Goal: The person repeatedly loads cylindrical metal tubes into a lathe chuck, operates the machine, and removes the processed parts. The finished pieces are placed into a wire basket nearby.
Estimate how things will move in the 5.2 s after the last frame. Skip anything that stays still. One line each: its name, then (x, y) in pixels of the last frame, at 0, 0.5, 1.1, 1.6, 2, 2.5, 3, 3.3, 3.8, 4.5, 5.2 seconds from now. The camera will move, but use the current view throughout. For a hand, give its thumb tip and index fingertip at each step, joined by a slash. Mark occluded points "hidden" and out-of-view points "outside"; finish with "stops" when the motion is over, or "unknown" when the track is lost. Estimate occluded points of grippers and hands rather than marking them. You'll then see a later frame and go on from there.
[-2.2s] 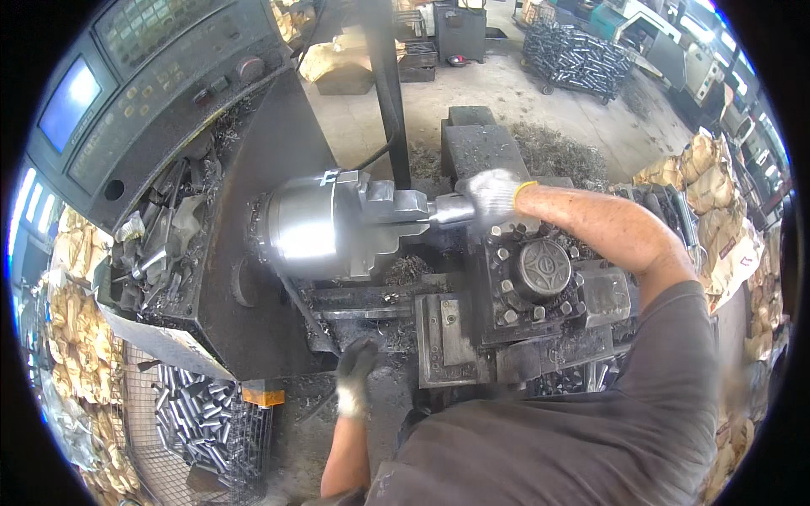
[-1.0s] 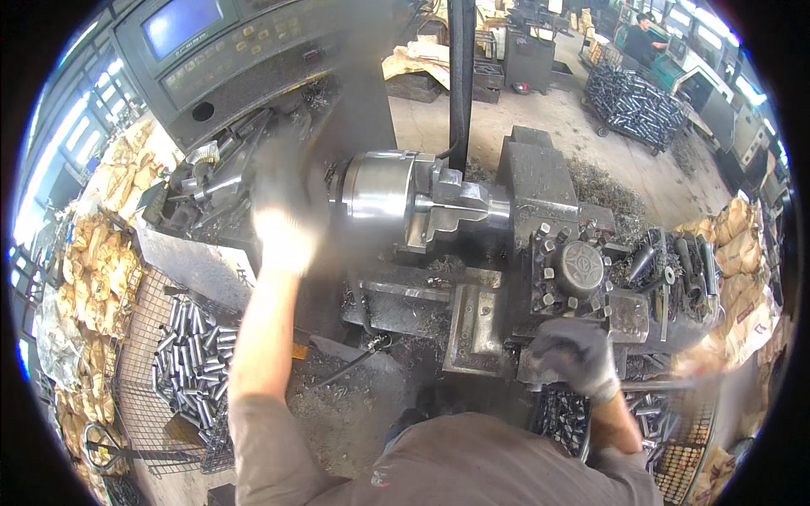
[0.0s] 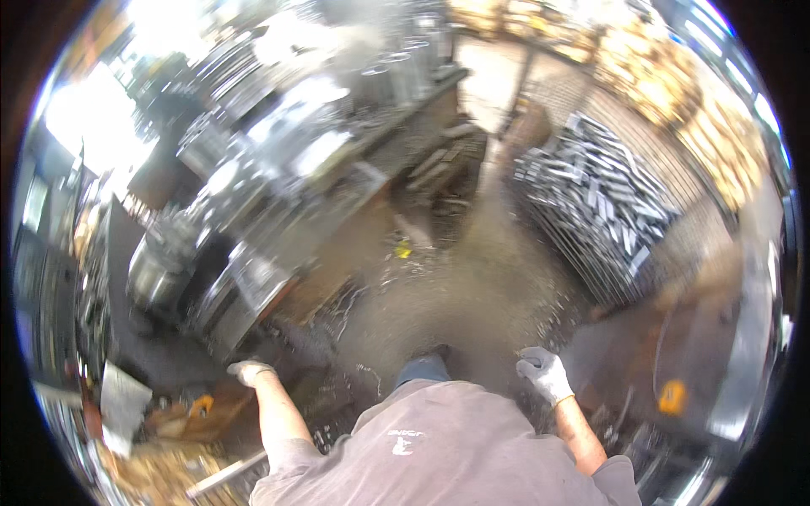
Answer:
steel tube with flared end: hidden hidden hidden hidden (636, 197) (617, 182) (423, 155) (265, 133) (249, 147) stops
steel tube with flared end: hidden hidden hidden (635, 192) (628, 175) (550, 182) (367, 309) (247, 287) (241, 265) stops
round steel lathe chuck: (162, 266) (162, 266) (162, 266) (162, 266) (162, 266) (162, 266) (162, 266) (162, 266) (162, 266) (170, 283) (182, 279)
left hand: (260, 351)/(269, 357) (231, 394)/(230, 400) (514, 243)/(512, 245) (615, 183)/(612, 173) (622, 181)/(613, 175) (547, 195)/(536, 185) (384, 297)/(363, 302) (259, 288)/(240, 286) (261, 260)/(239, 258) (189, 277)/(161, 271) (249, 246)/(250, 254)
right hand: (528, 367)/(531, 357) (493, 306)/(498, 304) (626, 245)/(626, 247) (628, 201)/(627, 198) (625, 196)/(624, 196) (611, 185)/(611, 181) (424, 171)/(414, 165) (266, 142)/(269, 134) (253, 164)/(262, 154) (172, 219)/(169, 221) (236, 228)/(242, 224)

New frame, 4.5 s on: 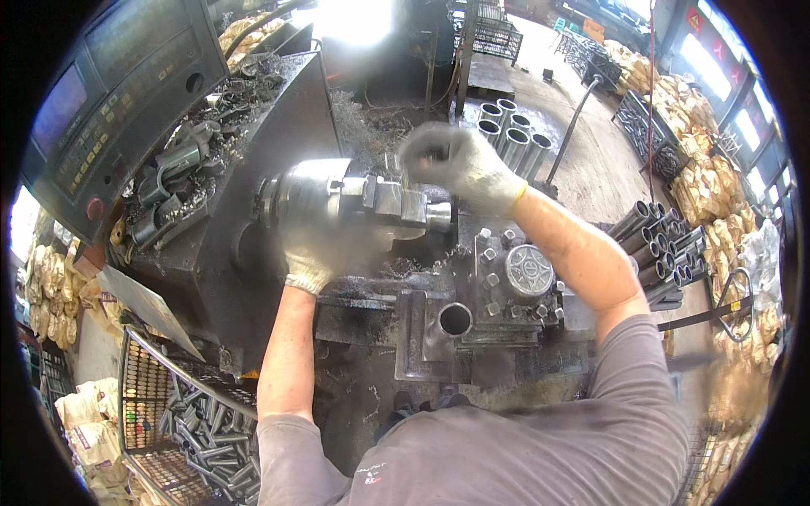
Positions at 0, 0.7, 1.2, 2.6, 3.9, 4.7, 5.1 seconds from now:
steel tube with flared end: (449, 326) (449, 326) (449, 326) (449, 326) (394, 321) (438, 214) (440, 208)
steel tube with flared end: (438, 216) (449, 212) (468, 212) (457, 375) (524, 367) stops
split steel sleeve half: hidden hidden hidden (392, 382) (393, 347) hidden hidden
left hand: (354, 226)/(329, 182) (449, 274)/(434, 270) (376, 150)/(349, 122) (383, 351)/(397, 350) (382, 295)/(410, 291) (262, 377)/(271, 376) (229, 374)/(241, 382)
right hand: (428, 162)/(418, 152) (452, 232)/(454, 225) (491, 233)/(492, 221) (448, 393)/(455, 377) (408, 382)/(420, 330) (455, 238)/(450, 216) (440, 234)/(443, 215)

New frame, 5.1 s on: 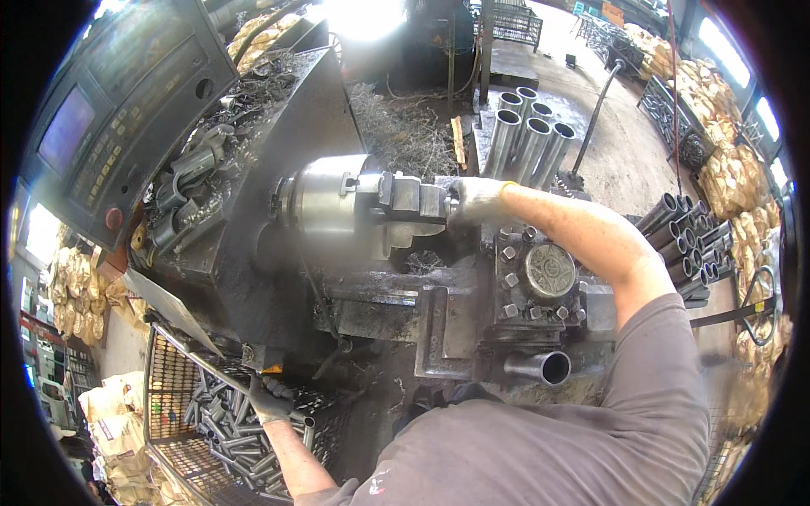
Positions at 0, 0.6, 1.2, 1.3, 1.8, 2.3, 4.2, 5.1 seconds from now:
steel tube with flared end: (538, 367) (538, 367) (538, 367) (538, 367) (493, 387) outside outside outside
left hand: (250, 374)/(262, 381) (177, 304)/(160, 290) (247, 326)/(233, 312) (338, 389)/(333, 379) (394, 498)/(391, 496) outside unknown
right hand: (452, 229)/(455, 208) (602, 255)/(603, 235) (593, 372)/(598, 355) (581, 374)/(584, 357) (480, 386)/(486, 373) outside outside unknown

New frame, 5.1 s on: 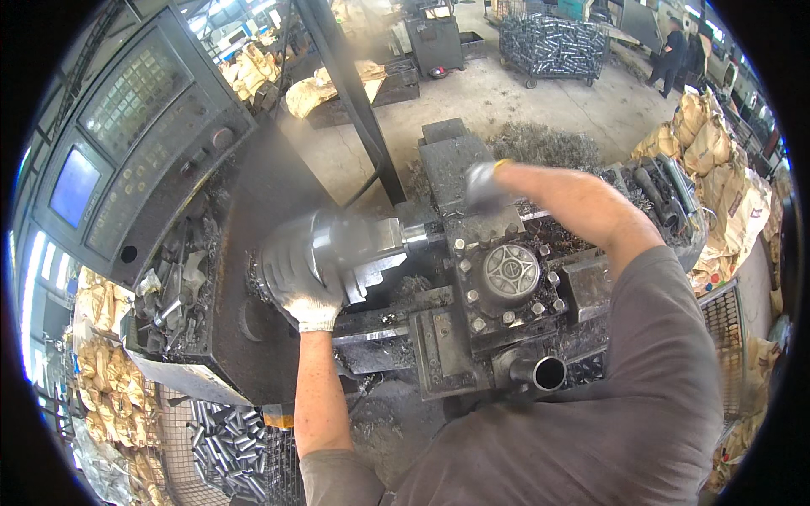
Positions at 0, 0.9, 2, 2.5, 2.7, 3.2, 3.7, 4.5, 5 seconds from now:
steel tube with flared end: (419, 233) (444, 220) (470, 375) (454, 378) (608, 409) hidden hidden hidden hidden
steel tube with flared end: (537, 373) (537, 373) (537, 373) (537, 373) (537, 373) (530, 363) (393, 395) (435, 209) (414, 233)
split steel sleeve half: hidden hidden (451, 377) (423, 387) (400, 384) (433, 414) (385, 387) hidden hidden
split steel sleeve half: hidden hidden hidden (454, 356) (454, 356) (454, 356) (439, 351) (430, 205) hidden
left hand: (327, 264)/(296, 238) (330, 267)/(300, 235) (440, 363)/(447, 341) (404, 368)/(430, 357) (377, 356)/(406, 353) (415, 386)/(447, 387) (368, 353)/(390, 348) (418, 308)/(416, 307) (297, 425)/(305, 416)
right hand: (468, 200)/(476, 205) (482, 227)/(486, 208) (459, 424)/(483, 386) (474, 428)/(483, 407) (605, 447)/(609, 440) (517, 370)/(530, 351) (439, 362)/(447, 347) (465, 221)/(440, 192) (445, 252)/(441, 230)

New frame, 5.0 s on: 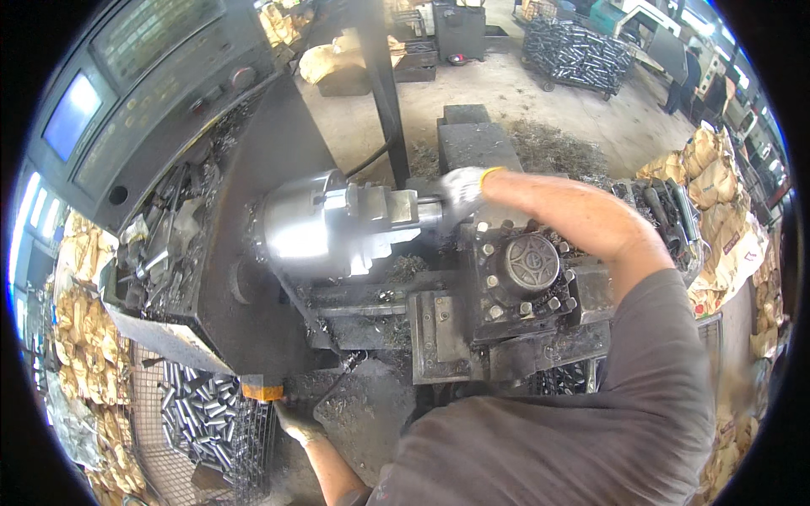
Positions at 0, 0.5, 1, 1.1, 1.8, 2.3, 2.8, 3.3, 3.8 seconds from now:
left hand: (274, 395)/(284, 386) (260, 392)/(269, 391) (231, 255)/(208, 228) (226, 174)/(191, 141) (366, 417)/(355, 413) outside outside outside outside
right hand: (459, 234)/(457, 211) (444, 222)/(443, 183) (485, 384)/(483, 363) (488, 384)/(489, 364) (431, 426)/(421, 410) (392, 405)/(389, 399) outside outside unknown

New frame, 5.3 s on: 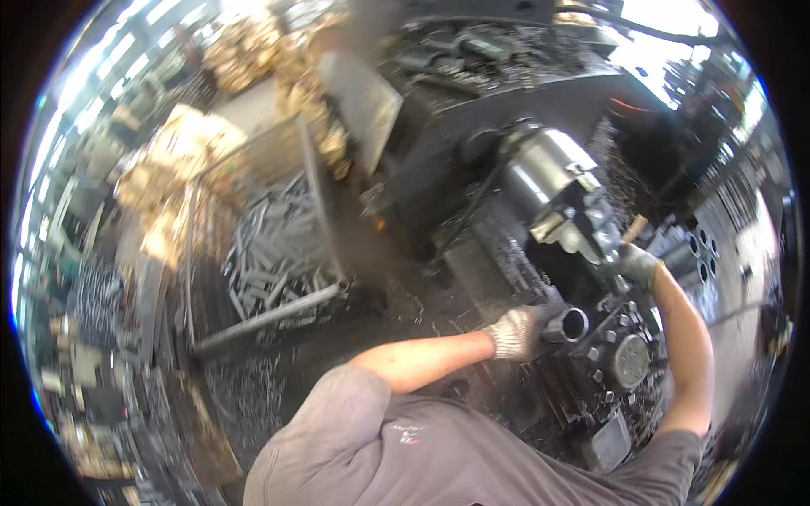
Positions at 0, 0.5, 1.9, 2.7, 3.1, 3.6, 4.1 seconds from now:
steel tube with flared end: (562, 325) (523, 309) (538, 300) (464, 286) (506, 277) (593, 267) (589, 265)
steel tube with flared end: (611, 259) (610, 249) (548, 410) (558, 411) stops
split steel sleeve half: hidden hidden hidden (447, 278) (493, 311) hidden hidden
split steel sleeve half: hidden hidden (492, 350) (508, 322) (535, 316) hidden hidden
left hand: (557, 338)/(562, 305) (539, 337)/(543, 308) (530, 331)/(544, 288) (459, 232)/(488, 261) (522, 273)/(532, 284) (448, 264)/(452, 268) (338, 222)/(348, 234)
right hand: (603, 276)/(607, 263) (675, 320)/(699, 306) (521, 399)/(540, 396) (502, 326)/(510, 326) (499, 323)/(541, 295) (606, 295)/(616, 277) (593, 284)/(602, 274)

